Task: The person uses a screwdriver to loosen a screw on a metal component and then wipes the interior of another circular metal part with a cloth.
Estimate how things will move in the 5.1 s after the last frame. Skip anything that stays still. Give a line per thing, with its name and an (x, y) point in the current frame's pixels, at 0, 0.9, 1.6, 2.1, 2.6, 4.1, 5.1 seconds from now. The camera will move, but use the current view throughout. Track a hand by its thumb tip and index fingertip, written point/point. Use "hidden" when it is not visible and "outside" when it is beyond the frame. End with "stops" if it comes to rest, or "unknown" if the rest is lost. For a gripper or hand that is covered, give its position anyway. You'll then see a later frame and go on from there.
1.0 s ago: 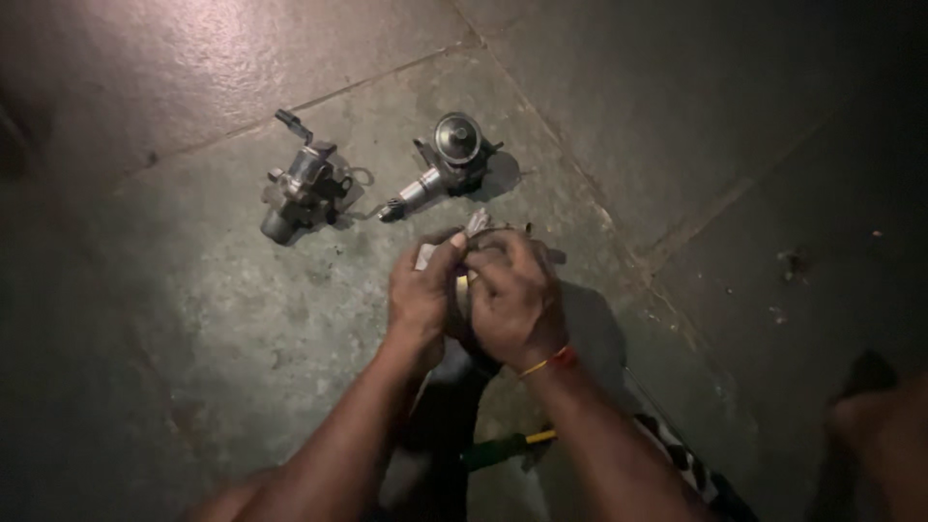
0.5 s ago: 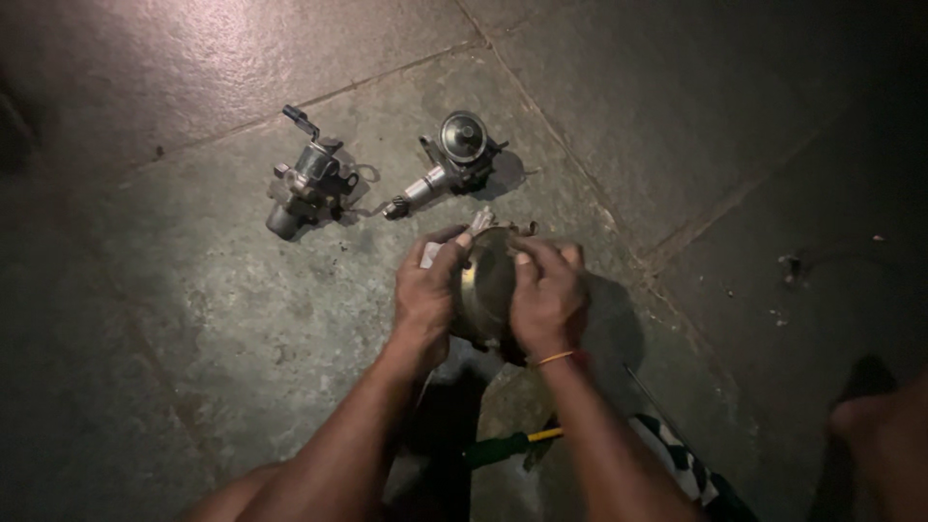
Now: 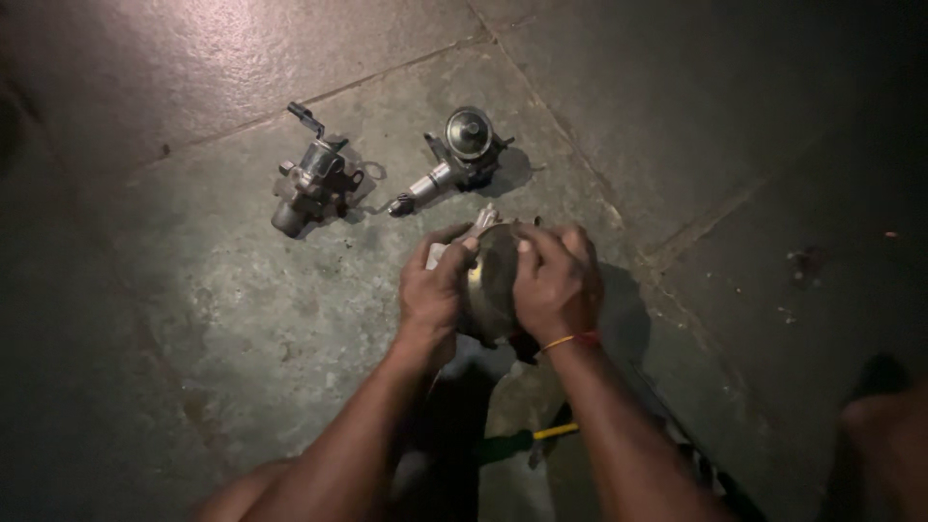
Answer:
round metal housing with brass-coloured cover: (490, 280) (493, 280) (494, 278) (492, 279) (496, 280) (496, 266) (490, 257)
small dirty brown cloth: hidden (512, 294) (531, 292) (532, 253) (549, 302) (557, 358) hidden
left hand: (470, 240)/(470, 230) (465, 234)/(472, 235) (466, 238)/(469, 235) (469, 236)/(468, 227) (443, 219)/(455, 214) (505, 269)/(459, 237) (503, 277)/(459, 234)
right hand: (526, 247)/(524, 231) (499, 310)/(492, 283) (518, 311)/(518, 289) (527, 261)/(530, 249) (542, 304)/(552, 298) (591, 315)/(575, 299) (494, 248)/(484, 232)

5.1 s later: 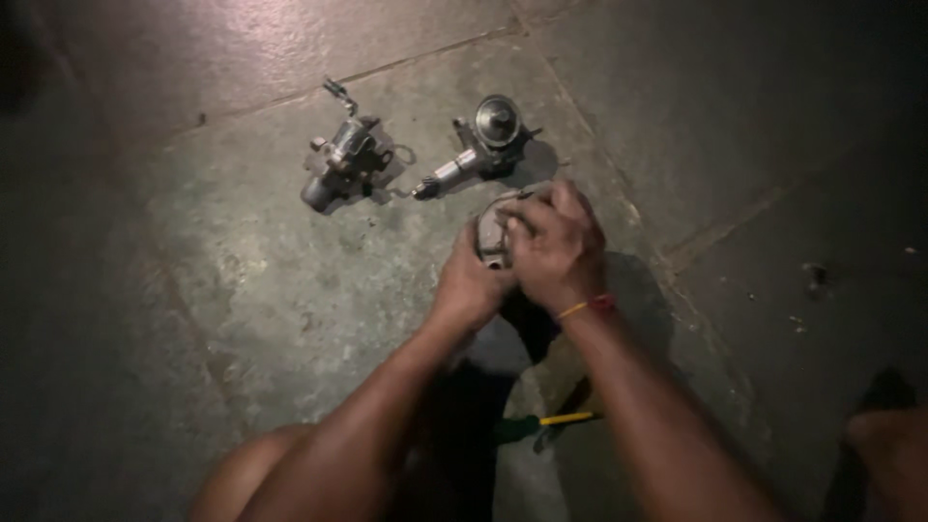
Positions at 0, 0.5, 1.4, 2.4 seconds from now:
round metal housing with brass-coloured cover: (508, 239) (508, 248) (513, 236) (528, 244)
small dirty brown cloth: hidden hidden (537, 201) (569, 247)
left hand: (518, 261)/(476, 216) (520, 265)/(483, 212) (535, 274)/(490, 230) (534, 281)/(501, 250)
right hand: (515, 229)/(506, 213) (519, 223)/(511, 206) (523, 201)/(531, 192) (562, 245)/(570, 240)

